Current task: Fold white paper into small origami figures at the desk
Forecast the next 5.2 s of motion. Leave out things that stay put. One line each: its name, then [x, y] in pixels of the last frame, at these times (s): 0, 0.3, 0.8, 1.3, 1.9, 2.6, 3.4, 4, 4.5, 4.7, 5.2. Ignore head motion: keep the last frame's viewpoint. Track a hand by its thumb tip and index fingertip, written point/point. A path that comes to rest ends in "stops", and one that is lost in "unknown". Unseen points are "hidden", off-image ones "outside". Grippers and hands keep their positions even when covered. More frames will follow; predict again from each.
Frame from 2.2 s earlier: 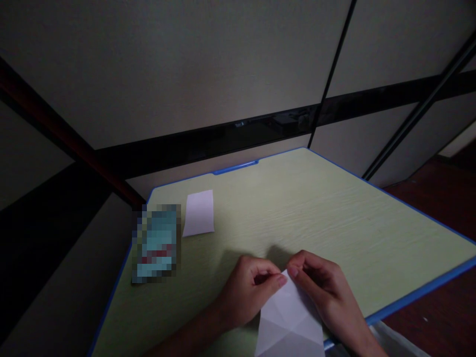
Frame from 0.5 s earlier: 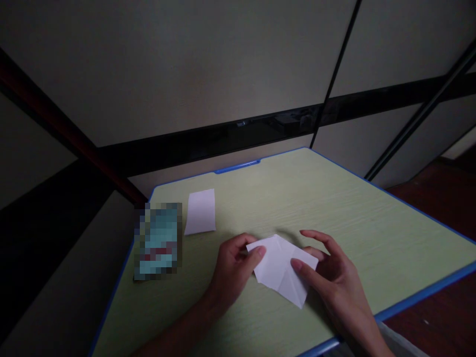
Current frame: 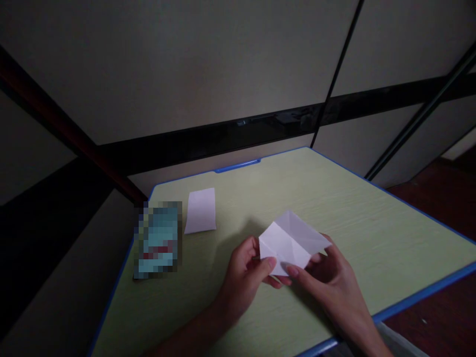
white folded origami paper: [290, 244] [289, 262] [293, 278] [291, 275] [289, 279] [284, 285] [289, 280] [286, 273] [286, 273] [283, 271] [280, 267]
left hand: [279, 257]/[275, 254] [275, 254]/[271, 255] [278, 262]/[289, 268] [278, 264]/[283, 256] [277, 262]/[275, 274] [274, 263]/[270, 277] [281, 265]/[279, 271] [269, 251]/[269, 265] [274, 252]/[264, 277] [269, 250]/[261, 274] [266, 245]/[258, 269]
right hand: [287, 263]/[300, 240] [284, 269]/[287, 254] [296, 257]/[294, 263] [293, 264]/[292, 261] [290, 273]/[286, 267] [286, 271]/[280, 265] [288, 267]/[295, 264] [293, 272]/[275, 266] [293, 266]/[290, 256] [296, 264]/[294, 265] [293, 271]/[286, 254]

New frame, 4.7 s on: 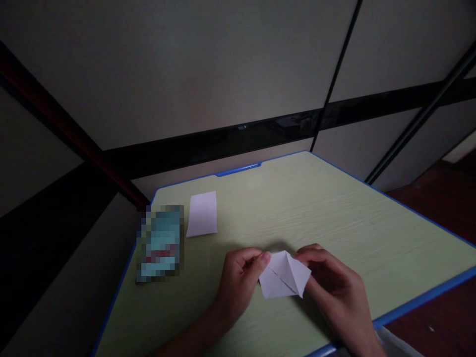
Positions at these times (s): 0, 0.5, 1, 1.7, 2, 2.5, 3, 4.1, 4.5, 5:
white folded origami paper: [283, 275] [280, 271] [273, 265] [280, 280] [280, 282] [278, 277] [279, 270] [278, 271] [280, 277] [283, 284]
left hand: [270, 253]/[262, 277] [267, 248]/[259, 272] [260, 246]/[255, 267] [272, 259]/[269, 276] [275, 264]/[271, 277] [277, 265]/[271, 276] [276, 256]/[274, 276] [275, 254]/[270, 276] [279, 266]/[272, 280] [285, 265]/[273, 281]
right hand: [296, 267]/[295, 268] [294, 274]/[286, 258] [286, 278]/[279, 257] [289, 269]/[285, 270] [286, 269]/[300, 275] [286, 270]/[299, 275] [287, 276]/[300, 273] [285, 274]/[291, 297] [281, 282]/[285, 299] [285, 269]/[290, 309]

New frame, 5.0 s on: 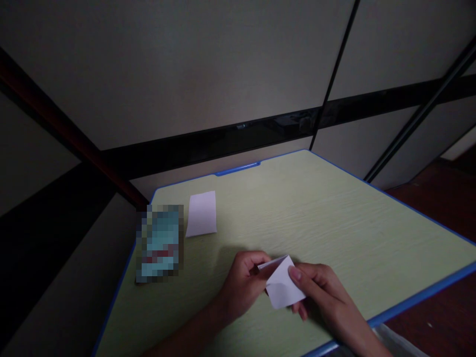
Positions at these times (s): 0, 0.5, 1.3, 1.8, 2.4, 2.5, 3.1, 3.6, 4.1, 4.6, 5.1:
white folded origami paper: [283, 284] [287, 294] [283, 290] [281, 289] [280, 278] [280, 278] [286, 295] [276, 271] [275, 272] [272, 280] [279, 288]
left hand: [285, 264]/[272, 281] [288, 281]/[279, 288] [288, 276]/[272, 286] [282, 268]/[271, 286] [289, 275]/[279, 282] [289, 275]/[279, 282] [289, 290]/[274, 296] [281, 261]/[273, 275] [277, 262]/[271, 274] [277, 272]/[265, 282] [283, 278]/[268, 289]
right hand: [285, 269]/[290, 308] [289, 265]/[297, 290] [290, 263]/[294, 278] [282, 268]/[291, 284] [285, 268]/[297, 284] [284, 268]/[298, 284] [285, 267]/[290, 293] [285, 268]/[284, 258] [289, 275]/[285, 263] [286, 284]/[285, 287] [284, 271]/[287, 282]

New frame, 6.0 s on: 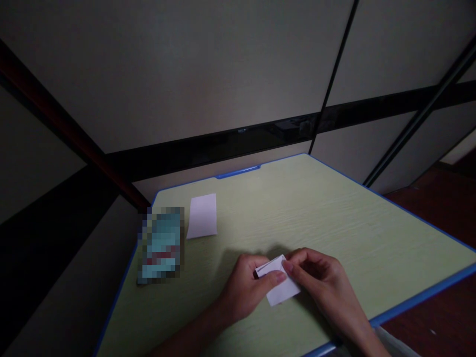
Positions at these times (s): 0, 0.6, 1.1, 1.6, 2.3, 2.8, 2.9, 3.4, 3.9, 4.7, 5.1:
white folded origami paper: [279, 281] [272, 270] [271, 270] [271, 271] [271, 273] [272, 268] [273, 272] [276, 268] [282, 248] [269, 247] [268, 247]
left hand: [284, 272]/[273, 287] [279, 261]/[271, 275] [280, 262]/[272, 276] [277, 261]/[272, 274] [279, 263]/[274, 273] [280, 264]/[274, 273] [278, 262]/[274, 272] [266, 253]/[263, 264] [273, 259]/[267, 269] [273, 253]/[275, 264] [276, 254]/[276, 262]
right hand: [281, 263]/[288, 274] [278, 255]/[281, 262] [276, 252]/[282, 263] [275, 253]/[280, 263] [276, 255]/[284, 273] [275, 255]/[284, 271] [273, 261]/[286, 276] [274, 259]/[284, 259] [280, 253]/[292, 228] [279, 253]/[288, 244] [277, 257]/[281, 251]

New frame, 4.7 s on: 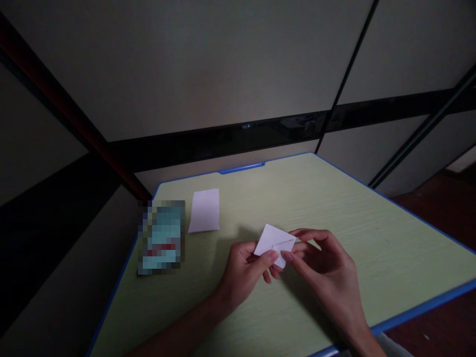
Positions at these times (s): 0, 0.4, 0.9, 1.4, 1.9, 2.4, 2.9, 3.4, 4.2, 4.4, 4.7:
right hand: [286, 252]/[296, 243] [284, 256]/[288, 250] [284, 257]/[277, 252] [283, 260]/[276, 262] [280, 264]/[272, 267] [281, 253]/[285, 248] [274, 262]/[280, 278] [272, 260]/[273, 277] [276, 253]/[282, 275] [277, 254]/[282, 274] [279, 255]/[276, 272]

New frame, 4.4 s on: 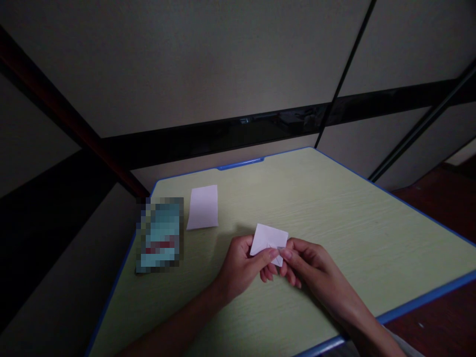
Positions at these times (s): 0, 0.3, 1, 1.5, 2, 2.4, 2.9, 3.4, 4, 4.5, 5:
white folded origami paper: [269, 244] [267, 241] [268, 244] [267, 244] [268, 249] [269, 253] [274, 255] [282, 256] [269, 244] [268, 248] [270, 248]
left hand: [281, 250]/[275, 264] [277, 247]/[273, 260] [278, 250]/[274, 262] [276, 248]/[274, 261] [276, 251]/[277, 263] [281, 254]/[282, 269] [281, 255]/[284, 268] [287, 262]/[284, 269] [273, 243]/[269, 260] [274, 247]/[271, 262] [276, 248]/[272, 257]
right hand: [277, 250]/[282, 270] [279, 252]/[276, 269] [278, 251]/[282, 273] [272, 263]/[279, 274] [274, 268]/[280, 280] [274, 261]/[277, 281] [281, 252]/[282, 283] [279, 252]/[270, 278] [268, 260]/[263, 276] [271, 258]/[281, 278] [281, 258]/[282, 249]

